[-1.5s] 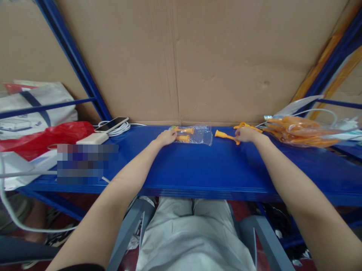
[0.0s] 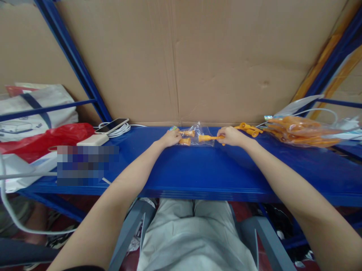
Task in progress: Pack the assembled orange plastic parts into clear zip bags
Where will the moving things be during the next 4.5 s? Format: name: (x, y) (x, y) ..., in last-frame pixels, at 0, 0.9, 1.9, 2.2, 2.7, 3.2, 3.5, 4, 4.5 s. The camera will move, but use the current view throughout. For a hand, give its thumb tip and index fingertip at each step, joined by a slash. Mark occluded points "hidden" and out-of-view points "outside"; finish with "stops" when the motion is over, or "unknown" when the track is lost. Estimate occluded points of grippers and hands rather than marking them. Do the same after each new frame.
clear zip bag: (192, 135) (192, 143) (197, 145) (198, 144) stops
orange plastic part: (210, 139) (208, 138) (204, 138) (202, 137) (198, 135) stops
left hand: (180, 136)/(181, 141) (182, 140)/(186, 140) (180, 132)/(184, 127) (180, 131)/(184, 127) (180, 132)/(181, 129) (182, 131)/(185, 127) (182, 131)/(188, 130) (187, 137)/(193, 136) (187, 137)/(191, 139)
right hand: (219, 139)/(218, 140) (219, 140)/(217, 140) (212, 141)/(212, 139) (210, 139)/(209, 138) (207, 139)/(208, 137) (208, 135)/(208, 138) (209, 138)/(208, 136) (208, 139)/(207, 135) (207, 140)/(204, 139)

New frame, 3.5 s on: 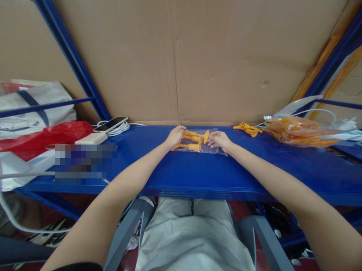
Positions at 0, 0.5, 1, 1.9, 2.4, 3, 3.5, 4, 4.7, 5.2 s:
clear zip bag: (199, 141) (198, 141) (197, 140) (193, 139) (194, 139) (194, 138) (192, 136) (188, 136) stops
orange plastic part: hidden hidden hidden hidden hidden hidden hidden (246, 130) (225, 136) (227, 136)
left hand: (182, 130)/(188, 129) (187, 136)/(192, 136) (186, 136)/(190, 138) (187, 135)/(188, 133) (187, 134)/(190, 134) (190, 134)/(193, 133) (186, 132)/(186, 130) (183, 131)/(183, 130) stops
right hand: (208, 137)/(207, 136) (207, 139)/(207, 134) (206, 139)/(203, 138) (200, 141)/(197, 141) (200, 145)/(193, 142) (202, 144)/(194, 142) (242, 125)/(241, 122) (246, 134)/(246, 131) (227, 135)/(223, 137) (229, 137)/(225, 135)

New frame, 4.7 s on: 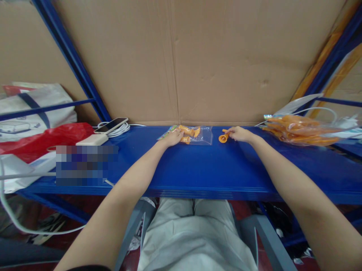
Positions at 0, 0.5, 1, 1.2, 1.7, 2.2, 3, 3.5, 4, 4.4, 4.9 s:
clear zip bag: (188, 135) (188, 136) (189, 136) (190, 136) (194, 136) (195, 135) (198, 136) (201, 137) stops
orange plastic part: (226, 135) (228, 136) (228, 136) (225, 134) (211, 137) (210, 136) (211, 138) (205, 138) (199, 138) (197, 137) hidden
right hand: (228, 134)/(223, 137) (230, 137)/(225, 134) (228, 136)/(228, 136) (225, 136)/(226, 136) (213, 138)/(214, 139) (211, 137)/(213, 138) (210, 141)/(212, 141) (214, 138)/(208, 135) (211, 138)/(220, 144) (212, 141)/(208, 142) (231, 131)/(225, 130)

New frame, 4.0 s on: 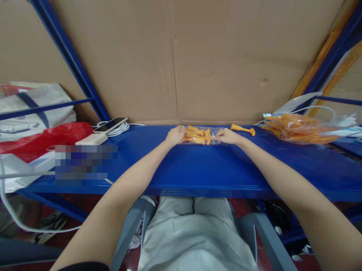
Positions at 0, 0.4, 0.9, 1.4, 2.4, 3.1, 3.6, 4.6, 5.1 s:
orange plastic part: (243, 129) (243, 129) (243, 129) (235, 130) (219, 131) (212, 131) (213, 131) (205, 134) hidden
left hand: (183, 127)/(183, 129) (183, 128)/(184, 130) (187, 130)/(188, 134) (182, 130)/(184, 130) (180, 130)/(182, 128) (184, 133)/(186, 131) (187, 134)/(190, 132) (190, 129)/(192, 127) unknown
right hand: (210, 137)/(220, 143) (211, 140)/(208, 141) (230, 130)/(224, 129) unknown

